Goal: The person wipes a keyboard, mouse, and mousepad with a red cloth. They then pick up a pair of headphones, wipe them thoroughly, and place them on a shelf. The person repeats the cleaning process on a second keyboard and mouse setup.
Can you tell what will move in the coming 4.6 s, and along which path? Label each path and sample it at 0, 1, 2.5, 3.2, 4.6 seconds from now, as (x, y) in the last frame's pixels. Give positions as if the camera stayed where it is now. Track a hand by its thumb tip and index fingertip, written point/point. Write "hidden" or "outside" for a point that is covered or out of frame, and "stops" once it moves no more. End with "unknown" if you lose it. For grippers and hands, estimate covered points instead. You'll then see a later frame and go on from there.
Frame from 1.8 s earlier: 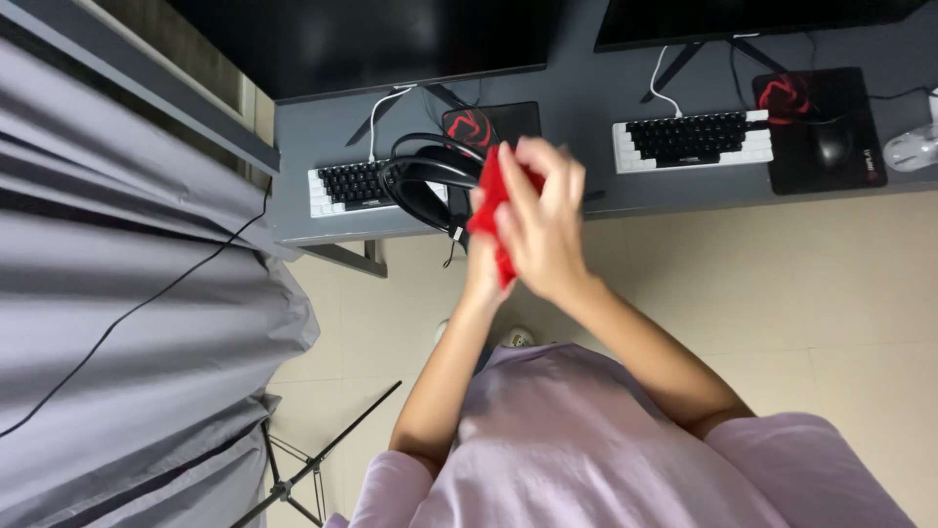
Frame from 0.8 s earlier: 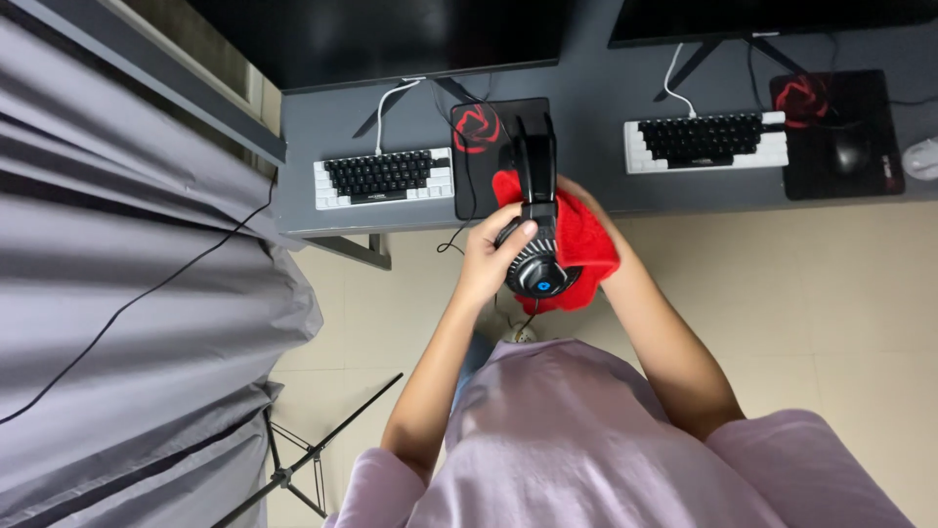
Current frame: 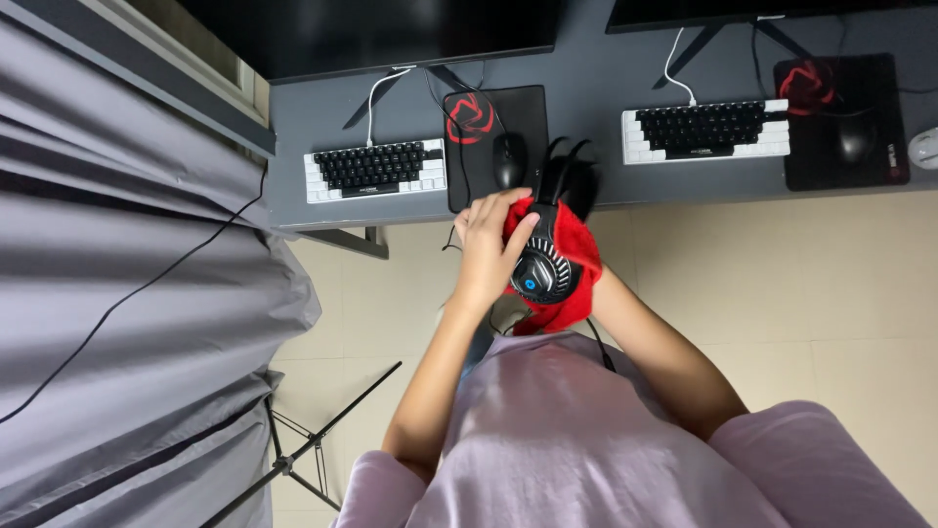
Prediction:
black headphones: (550, 235) (562, 153) (579, 179) (562, 198) (630, 244)
red cloth: (569, 271) (518, 234) (530, 247) (556, 289) (570, 227)
left hand: (537, 222)/(528, 196) (493, 179)/(491, 153) (524, 199)/(521, 174) (513, 191)/(546, 196) (576, 260)/(562, 219)
right hand: (539, 215)/(518, 208) (509, 248)/(521, 216) (518, 246)/(527, 230) (637, 182)/(596, 190) (576, 206)/(560, 204)

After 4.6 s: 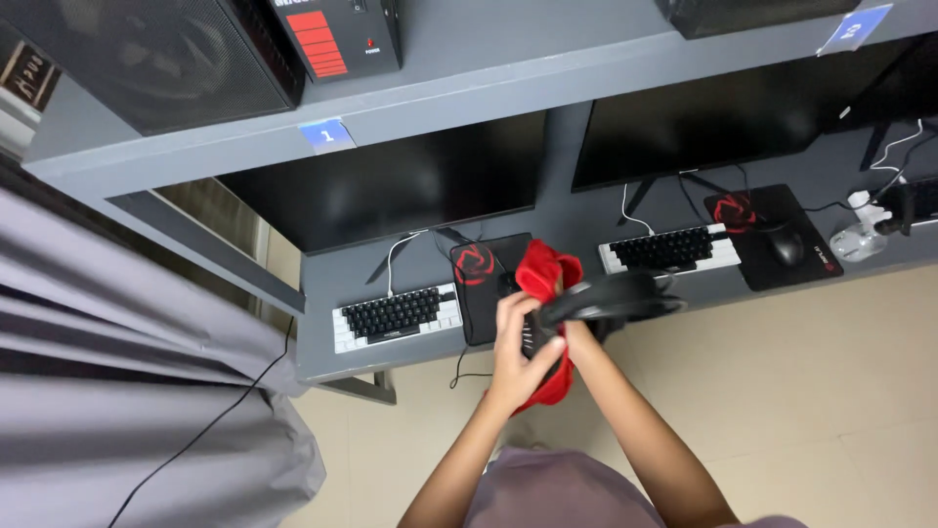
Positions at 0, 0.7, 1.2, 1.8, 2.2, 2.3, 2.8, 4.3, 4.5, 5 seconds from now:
black headphones: (589, 311) (585, 293) (591, 307) (560, 246) (526, 272) (524, 279) (521, 288) (540, 308) (535, 300) (546, 283)
red cloth: (548, 315) (525, 352) (550, 366) (539, 291) (573, 315) (599, 303) (549, 278) (562, 326) (560, 324) (545, 356)
left hand: (548, 331)/(530, 299) (529, 299)/(519, 277) (539, 314)/(539, 277) (506, 264)/(505, 249) (514, 283)/(498, 278) (520, 289)/(497, 280) (538, 300)/(520, 277) (546, 328)/(528, 296) (541, 316)/(521, 289) (557, 302)/(533, 265)
right hand: (549, 296)/(535, 297) (555, 313)/(531, 311) (562, 312)/(541, 301) (518, 303)/(520, 272) (618, 250)/(609, 270) (661, 232)/(642, 235) (552, 298)/(545, 282) (545, 316)/(550, 282) (546, 325)/(551, 293) (547, 340)/(535, 321)

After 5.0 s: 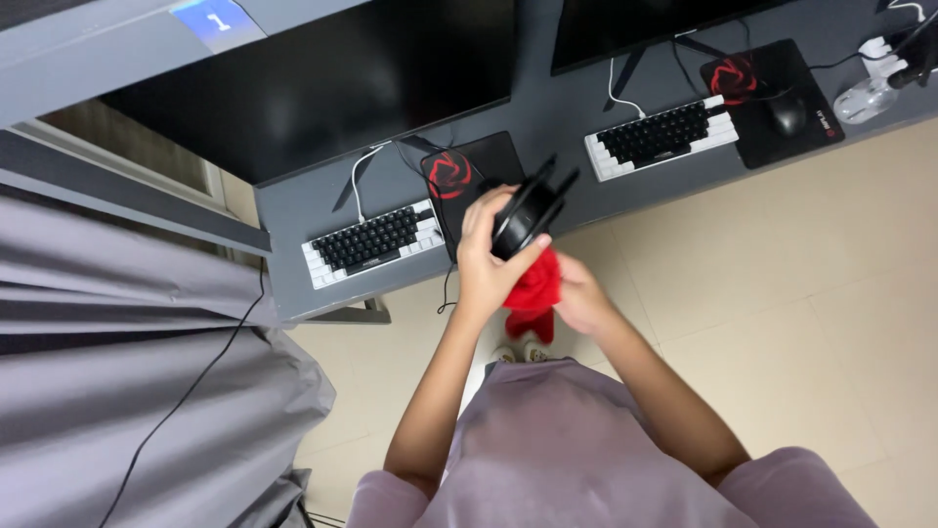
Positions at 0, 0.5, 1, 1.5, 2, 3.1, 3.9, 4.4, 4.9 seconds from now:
black headphones: (528, 217) (564, 225) (523, 218) (518, 241) (554, 194) outside outside outside outside
red cloth: (533, 290) (583, 260) (546, 261) (543, 285) (573, 284) (519, 144) (549, 30) outside (620, 50)
left hand: (541, 236)/(512, 197) (538, 265)/(535, 216) (511, 220)/(474, 192) (518, 207)/(484, 166) (522, 294)/(531, 238) (509, 44)/outside outside outside (590, 40)/outside
right hand: (534, 273)/(520, 254) (620, 223)/(599, 203) (562, 258)/(549, 236) (538, 281)/(533, 243) (615, 194)/(597, 183) outside outside outside (672, 16)/outside

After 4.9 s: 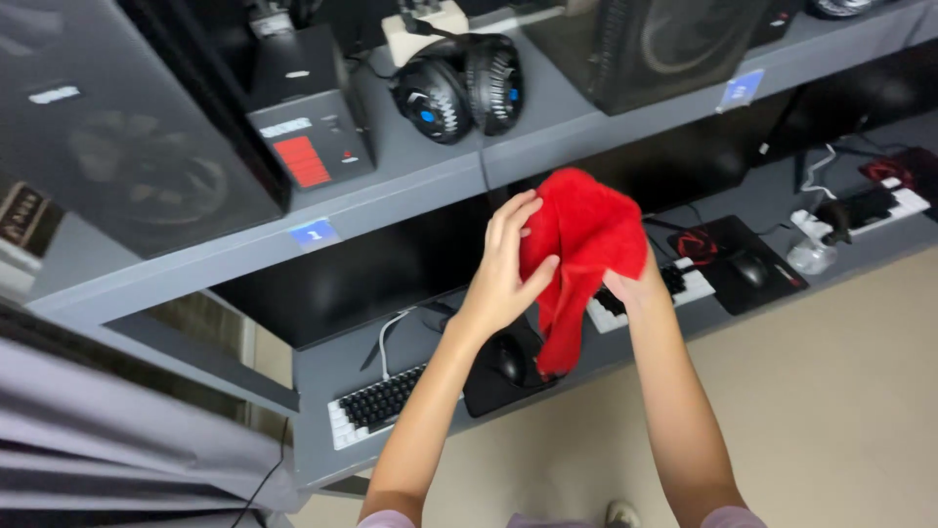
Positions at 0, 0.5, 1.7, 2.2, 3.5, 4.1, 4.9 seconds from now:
red cloth: (577, 249) (607, 349) (648, 310) (589, 299) (574, 308) (541, 315) (540, 320)
left hand: (551, 256)/(536, 201) (598, 303)/(601, 280) (575, 343)/(534, 294) (581, 335)/(527, 288) (514, 357)/(479, 319) (538, 368)/(497, 321) (535, 372)/(501, 323)
right hand: (614, 217)/(592, 197) (667, 305)/(637, 286) (652, 300)/(636, 294) (545, 304)/(539, 287) (563, 330)/(562, 308) (531, 341)/(531, 317) (505, 328)/(506, 312)

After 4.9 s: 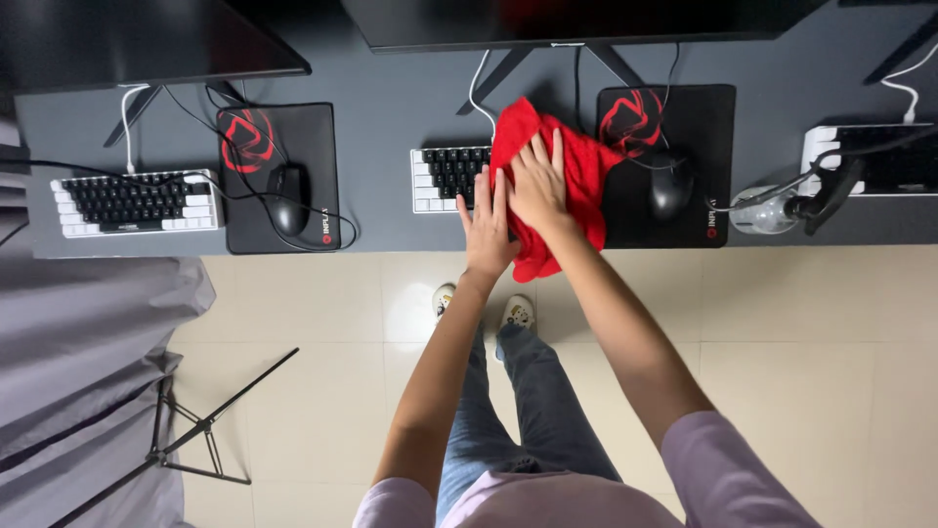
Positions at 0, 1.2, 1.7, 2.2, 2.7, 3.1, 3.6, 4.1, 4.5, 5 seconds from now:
red cloth: (551, 183) (597, 262) (520, 209) (534, 197) (578, 195) (591, 203) (558, 233) (585, 263) (620, 295) (625, 298)
black and white keyboard: (495, 179) (515, 197) (480, 234) (493, 224) (518, 213) (539, 207) (548, 209) (619, 225) (681, 243) (555, 223)
left hand: (516, 241)/(498, 171) (539, 251)/(520, 139) (474, 239)/(469, 172) (496, 225)/(483, 171) (501, 215)/(483, 159) (502, 207)/(489, 152) (544, 219)/(511, 153) (601, 281)/(576, 159) (617, 283)/(643, 186) (547, 256)/(581, 183)
right hand: (502, 176)/(514, 154) (597, 275)/(583, 250) (496, 210)/(497, 178) (512, 209)/(511, 180) (565, 218)/(565, 196) (572, 226)/(574, 215) (534, 265)/(536, 254) (574, 273)/(584, 255) (636, 299)/(643, 277) (648, 309)/(641, 278)

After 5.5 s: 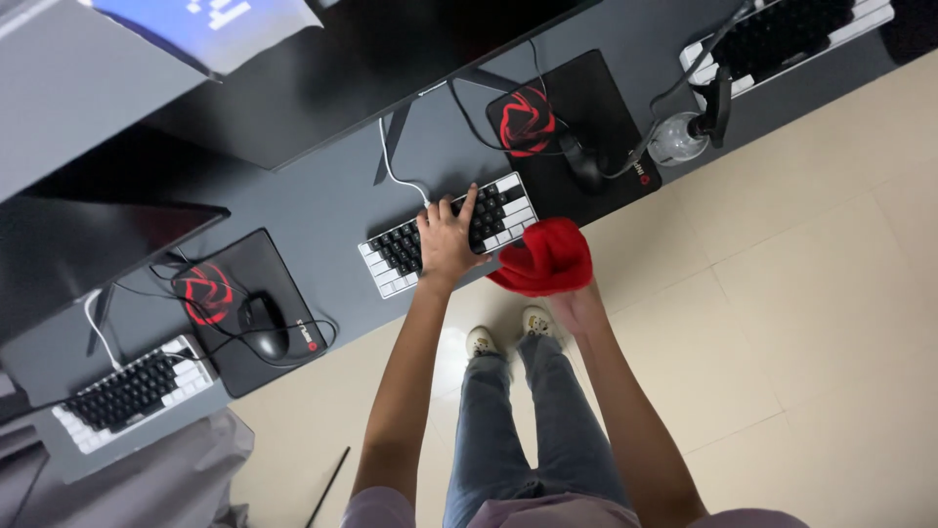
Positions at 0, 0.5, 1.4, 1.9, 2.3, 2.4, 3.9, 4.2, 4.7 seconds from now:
red cloth: (545, 258) (528, 243) (474, 189) (464, 181) (491, 169) (489, 167) (479, 203) stops
black and white keyboard: (447, 235) (422, 223) (404, 204) stops
white keyboard cable: (390, 169) (390, 169) (383, 118) (423, 131) (442, 150) (441, 149) (403, 108) (376, 105) (352, 112)
left hand: (486, 263)/(471, 185) (480, 248)/(458, 175) (407, 158)/(393, 139) (440, 186)/(437, 185) (448, 196)/(446, 189) (445, 197)/(442, 180) (421, 136)/(415, 133) (397, 127)/(396, 125) (369, 134)/(371, 128)
right hand: (570, 259)/(556, 234) (538, 243)/(524, 216) (499, 160)/(455, 157) (461, 109)/(428, 113) (445, 48)/(442, 46) (444, 57)/(442, 56) (422, 167)/(427, 158) (428, 166)/(430, 162) (436, 160)/(440, 152)

